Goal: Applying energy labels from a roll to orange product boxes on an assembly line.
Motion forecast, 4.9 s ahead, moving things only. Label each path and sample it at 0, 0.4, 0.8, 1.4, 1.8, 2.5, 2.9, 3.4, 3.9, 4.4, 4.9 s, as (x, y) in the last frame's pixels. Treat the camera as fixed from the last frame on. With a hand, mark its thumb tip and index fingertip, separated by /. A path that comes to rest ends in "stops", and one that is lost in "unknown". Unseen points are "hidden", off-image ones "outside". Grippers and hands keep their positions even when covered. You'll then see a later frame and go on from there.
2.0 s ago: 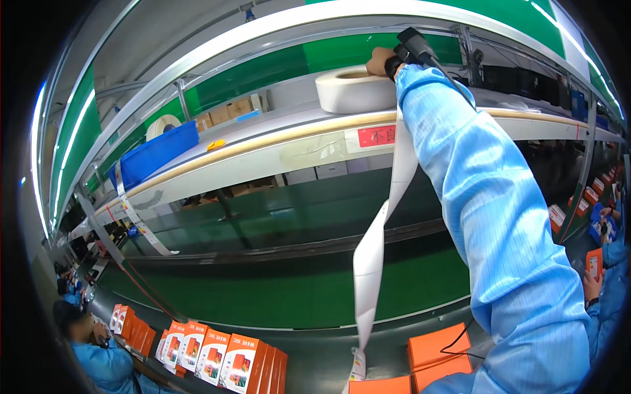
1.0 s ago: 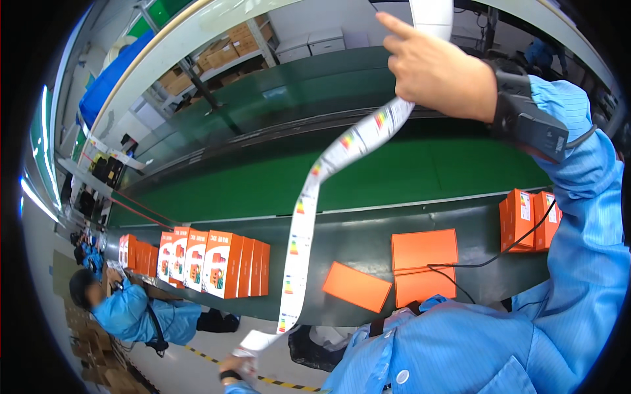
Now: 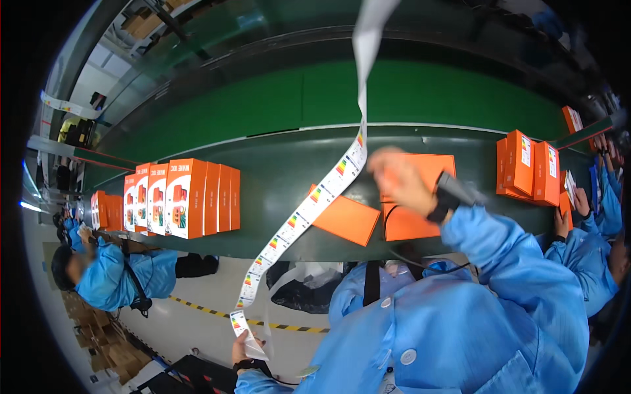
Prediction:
strip of energy labels: (315, 197) (325, 192) (294, 154) (342, 146) (341, 146) (333, 144) (317, 154) (326, 143) (344, 133) (335, 129) (335, 129)
orange product box: (345, 218) (337, 215) (459, 244) (429, 225) (412, 215) (423, 202) stops
left hand: (244, 329)/(252, 331) (174, 304)/(173, 290) (201, 267)/(206, 260) (362, 227)/(365, 224) (379, 215)/(374, 214) (369, 247)/(373, 236) (366, 268)/(372, 244) (335, 224)/(355, 219) (318, 184)/(322, 177) (380, 189)/(376, 181) (380, 191)/(376, 180)
right hand: (371, 200)/(363, 175) (353, 239)/(336, 205) (431, 265)/(413, 228) unknown

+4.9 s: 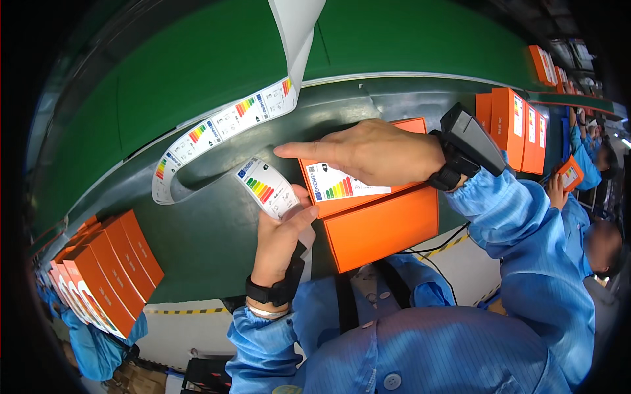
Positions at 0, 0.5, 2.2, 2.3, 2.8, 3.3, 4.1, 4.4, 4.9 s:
strip of energy labels: (222, 123) (224, 123) (212, 179) (218, 171) (193, 143) (195, 133) (195, 127) (195, 125) (195, 119)
left hand: (315, 211)/(306, 193) (315, 210)/(306, 193) (290, 325)/(283, 285) (255, 288)/(269, 263) (213, 262)/(218, 242) (327, 249)/(322, 236) (325, 246)/(321, 235) (326, 247)/(321, 233) (325, 245)/(319, 238)
right hand: (345, 156)/(285, 148) (344, 160)/(285, 147) (288, 299)/(275, 287) (290, 296)/(276, 284) (380, 277)/(363, 259) (354, 229)/(315, 212) (343, 228)/(307, 212) (340, 230)/(307, 210) (371, 216)/(368, 168)

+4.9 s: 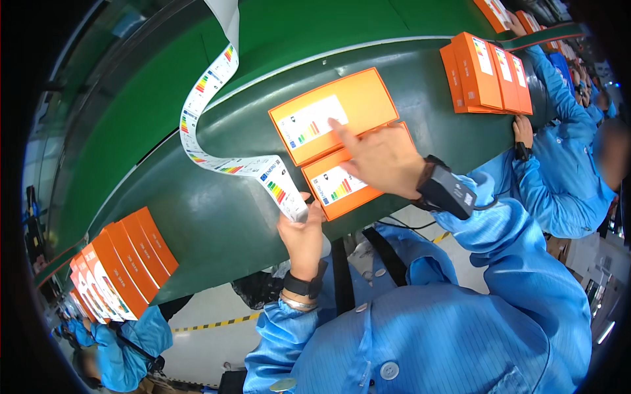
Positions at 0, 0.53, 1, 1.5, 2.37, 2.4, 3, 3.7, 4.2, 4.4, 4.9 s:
strip of energy labels: (192, 110) (199, 94) (195, 71) (225, 36) (249, 92) (242, 100) (221, 134) (184, 130) (179, 101) (193, 106) (202, 99)
orange product box: (357, 172) (356, 170) (329, 110) (373, 114) (533, 80) (527, 75) stops
orange product box: (334, 115) (334, 115) (322, 89) (378, 80) (526, 80) (530, 79) hidden hidden hidden hidden hidden
left hand: (316, 203)/(310, 198) (310, 205)/(306, 197) (272, 151)/(265, 144) (295, 156)/(281, 135) (258, 236)/(258, 213) (268, 234)/(270, 211) (286, 250)/(296, 225) (197, 214)/(209, 201) (293, 165)/(290, 159) (299, 165)/(295, 157) (301, 166)/(296, 159)
right hand: (350, 164)/(335, 121) (382, 143)/(399, 114) (361, 83)/(371, 66) (437, 99)/(415, 71) (536, 108)/(531, 100) (523, 107)/(517, 97) (287, 232)/(272, 223) (310, 208)/(293, 189) (314, 127)/(276, 111) (307, 131)/(269, 115) (306, 132)/(270, 111)

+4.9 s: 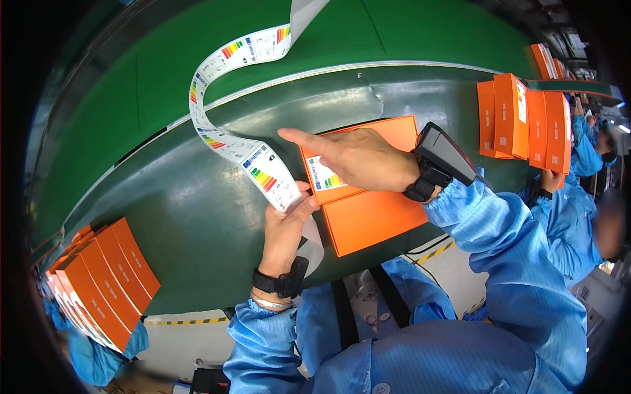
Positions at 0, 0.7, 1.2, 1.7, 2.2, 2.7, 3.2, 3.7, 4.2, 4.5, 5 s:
strip of energy labels: (198, 94) (202, 91) (210, 80) (256, 106) (250, 158) (184, 143) (176, 142) (221, 147) (222, 144) (220, 144) (212, 146)
left hand: (314, 199)/(309, 187) (314, 197)/(305, 190) (313, 195)/(306, 188) (316, 265)/(324, 258) (250, 259)/(288, 236) (217, 254)/(235, 232) (286, 249)/(285, 238) (326, 230)/(324, 221) (329, 230)/(325, 223) stops
right hand: (328, 160)/(288, 128) (326, 166)/(291, 133) (364, 128)/(372, 92) (310, 247)/(294, 199) (306, 279)/(294, 262) (365, 308)/(366, 301) (365, 218)/(322, 195) (353, 215)/(318, 192) (349, 218)/(317, 188) (345, 219)/(316, 187) (358, 212)/(350, 168)

